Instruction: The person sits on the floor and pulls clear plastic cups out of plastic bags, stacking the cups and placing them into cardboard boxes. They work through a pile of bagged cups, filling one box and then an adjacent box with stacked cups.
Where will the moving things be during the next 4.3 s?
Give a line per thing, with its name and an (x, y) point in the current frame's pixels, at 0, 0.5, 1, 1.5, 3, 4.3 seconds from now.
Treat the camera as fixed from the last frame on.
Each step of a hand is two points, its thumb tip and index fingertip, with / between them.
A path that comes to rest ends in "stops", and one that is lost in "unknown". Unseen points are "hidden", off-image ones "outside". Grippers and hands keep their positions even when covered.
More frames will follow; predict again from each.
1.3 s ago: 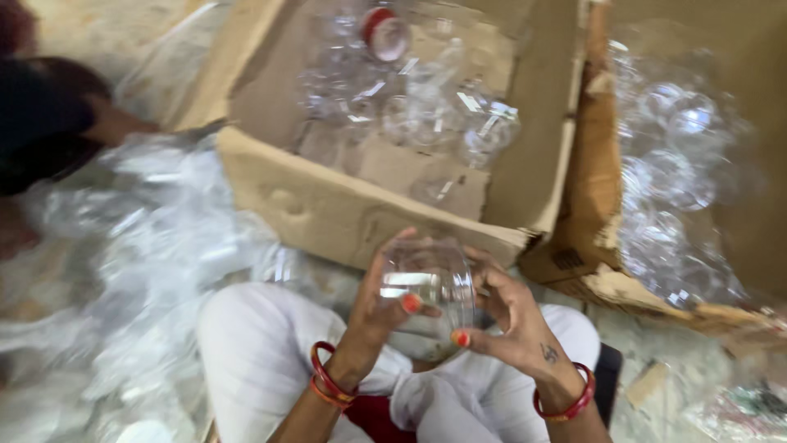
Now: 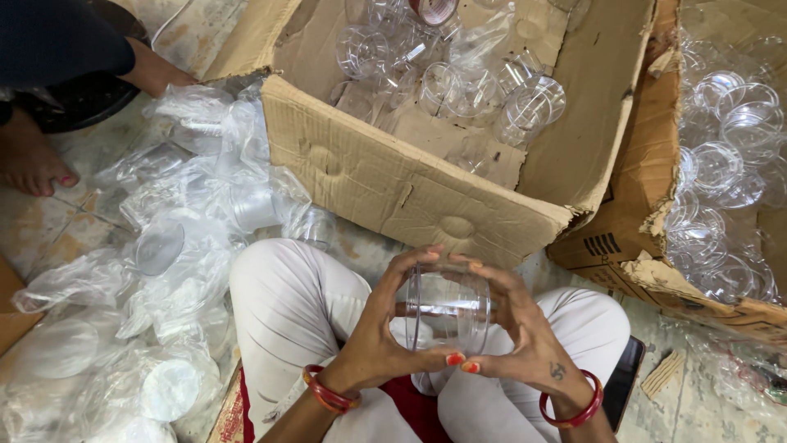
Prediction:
shallow clear plastic cup: (473, 155) (473, 155) (473, 155) (473, 155) (473, 155) (451, 107)
left hand: (456, 360)/(438, 255) (459, 368)/(423, 262) (455, 373)/(415, 268) (451, 356)/(420, 259) (216, 267)/(183, 264) (493, 115)/(462, 70)
right hand: (461, 366)/(471, 266) (470, 364)/(465, 262) (470, 364)/(457, 261) (469, 359)/(462, 254) (602, 196)/(601, 178) (660, 213)/(678, 191)

